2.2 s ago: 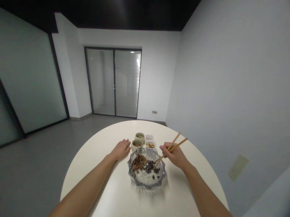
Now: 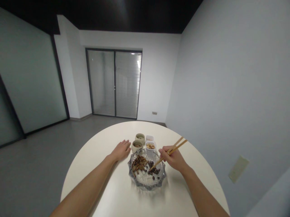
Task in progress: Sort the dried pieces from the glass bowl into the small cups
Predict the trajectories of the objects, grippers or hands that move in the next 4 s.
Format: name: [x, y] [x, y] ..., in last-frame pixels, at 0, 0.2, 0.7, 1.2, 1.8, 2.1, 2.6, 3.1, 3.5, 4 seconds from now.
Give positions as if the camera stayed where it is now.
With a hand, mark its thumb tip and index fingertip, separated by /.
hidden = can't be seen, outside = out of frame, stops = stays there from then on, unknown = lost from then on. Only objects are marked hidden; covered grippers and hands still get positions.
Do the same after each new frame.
pair of wooden chopsticks: [167, 154] [168, 154] [168, 154] [173, 146] [155, 130] [155, 133] [172, 143] [166, 150] stops
right hand: [159, 149]/[161, 159] [159, 149]/[162, 160] [158, 150]/[162, 161] [162, 140]/[162, 151] [148, 126]/[150, 134] [148, 130]/[149, 136] [161, 138]/[160, 147] [158, 146]/[160, 155] [156, 148]/[158, 155] [157, 148]/[159, 158]

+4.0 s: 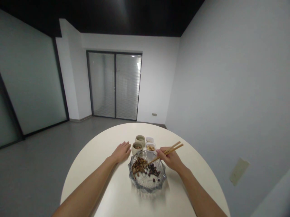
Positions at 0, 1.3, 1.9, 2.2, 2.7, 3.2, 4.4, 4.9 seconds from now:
pair of wooden chopsticks: [165, 153] [156, 140] [163, 152] [164, 151] [162, 151] [162, 151] [163, 146] [158, 154]
right hand: [157, 150]/[160, 160] [148, 137]/[148, 143] [155, 149]/[155, 156] [156, 148]/[156, 156] [154, 149]/[155, 156] [154, 149]/[155, 156] [155, 144]/[155, 149] [150, 153]/[151, 158]

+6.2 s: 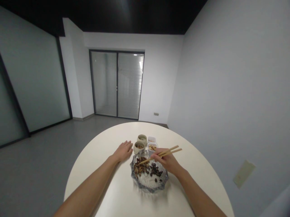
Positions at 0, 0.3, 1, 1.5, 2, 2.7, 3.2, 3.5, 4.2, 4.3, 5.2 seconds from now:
pair of wooden chopsticks: [160, 156] [164, 153] [157, 142] [171, 143] [171, 149] [167, 152] [168, 152] [171, 149] [173, 145] [173, 140] [157, 131]
small dark dried piece: hidden hidden hidden hidden hidden hidden hidden [152, 164] [152, 158] [151, 152] hidden
right hand: [151, 154]/[153, 161] [154, 151]/[155, 157] [149, 140]/[149, 144] [161, 140]/[159, 147] [164, 144]/[162, 155] [161, 147]/[161, 156] [162, 147]/[161, 157] [165, 144]/[164, 153] [167, 140]/[165, 149] [167, 135]/[164, 144] [152, 129]/[150, 134]

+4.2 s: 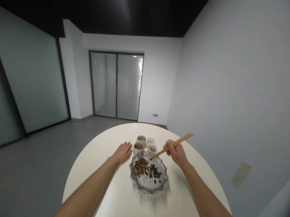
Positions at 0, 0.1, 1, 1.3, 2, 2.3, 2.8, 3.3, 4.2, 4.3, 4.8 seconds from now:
pair of wooden chopsticks: [172, 146] [172, 141] [156, 132] [163, 138] [163, 154] [161, 154] [162, 154] [163, 154] stops
small dark dried piece: [151, 159] [150, 152] hidden hidden hidden hidden hidden hidden hidden hidden hidden
right hand: [166, 140]/[164, 149] [166, 136]/[163, 145] [151, 130]/[150, 135] [158, 134]/[155, 139] [156, 149]/[156, 159] [156, 150]/[156, 160] [156, 151]/[157, 160] [156, 151]/[157, 160] [157, 150]/[158, 160] stops

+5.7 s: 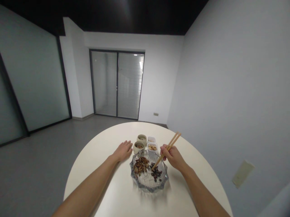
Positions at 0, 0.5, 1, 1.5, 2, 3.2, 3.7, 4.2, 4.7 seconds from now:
pair of wooden chopsticks: [166, 151] [166, 136] [154, 131] [163, 135] [166, 146] [162, 151] [165, 145] [159, 144] [167, 145]
small dark dried piece: [152, 169] [148, 149] hidden hidden hidden hidden hidden hidden hidden
right hand: [160, 146]/[161, 156] [162, 130]/[159, 139] [149, 128]/[148, 134] [158, 131]/[156, 136] [160, 144]/[161, 151] [154, 150]/[157, 158] [158, 142]/[156, 148] [153, 141]/[151, 145] [158, 142]/[157, 147]

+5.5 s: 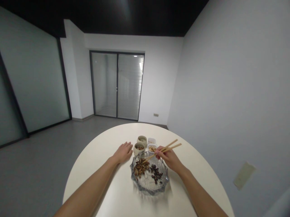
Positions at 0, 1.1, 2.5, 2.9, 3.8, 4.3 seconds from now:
pair of wooden chopsticks: [162, 151] [166, 149] [164, 151] [165, 142] [169, 153] [167, 158]
right hand: [155, 151]/[155, 156] [158, 147]/[157, 152] [156, 150]/[156, 156] [158, 140]/[156, 144] [161, 148]/[162, 157] [162, 153]/[164, 161]

